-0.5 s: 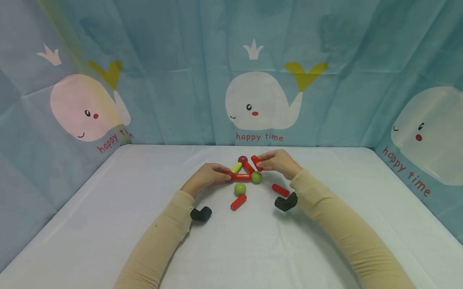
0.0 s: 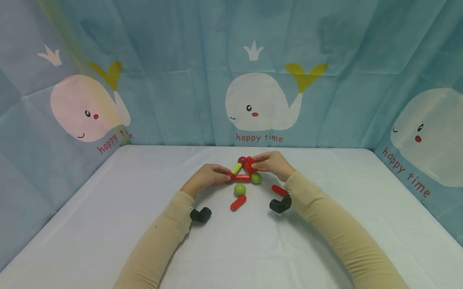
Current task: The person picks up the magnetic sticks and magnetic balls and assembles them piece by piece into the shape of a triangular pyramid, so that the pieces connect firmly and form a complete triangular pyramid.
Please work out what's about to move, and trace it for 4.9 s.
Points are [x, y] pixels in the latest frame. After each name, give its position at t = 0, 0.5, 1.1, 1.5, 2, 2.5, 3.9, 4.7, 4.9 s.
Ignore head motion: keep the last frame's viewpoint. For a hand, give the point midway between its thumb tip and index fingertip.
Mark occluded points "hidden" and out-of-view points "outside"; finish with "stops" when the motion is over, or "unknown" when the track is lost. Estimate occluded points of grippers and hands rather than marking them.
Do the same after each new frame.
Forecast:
red magnetic stick: [280, 191] [280, 191] [280, 191] [280, 191] [280, 191] [280, 191] [266, 173] [256, 171] [256, 172]
left hand: [226, 176] [226, 176] [225, 176] [226, 176] [221, 166] [228, 156] [228, 169] [230, 174] [230, 175]
right hand: [248, 162] [247, 164] [250, 176] [252, 174] [258, 169] [266, 170] [261, 170] [251, 167] [251, 167]

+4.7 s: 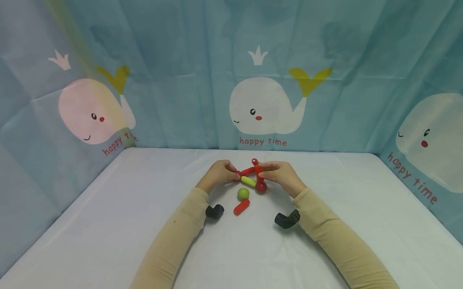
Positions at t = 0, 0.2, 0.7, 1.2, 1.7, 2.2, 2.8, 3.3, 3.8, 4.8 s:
red magnetic stick: [242, 207] [242, 207] [242, 207] [242, 207] [242, 207] [242, 207] [248, 189] [247, 173] stops
left hand: [233, 177] [233, 178] [234, 178] [229, 179] [232, 202] [237, 211] [242, 194] [239, 174] [241, 172] [244, 171]
right hand: [255, 170] [255, 170] [256, 172] [261, 184] [260, 186] [260, 186] [262, 187] [263, 186] [264, 185] [255, 169]

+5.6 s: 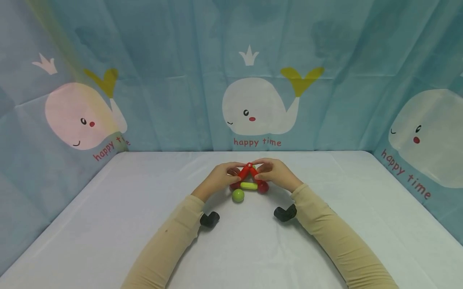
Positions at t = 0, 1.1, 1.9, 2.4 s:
left hand: [239, 173] [239, 173] [235, 193] [239, 197]
right hand: [249, 171] [249, 171] [257, 183] [258, 184]

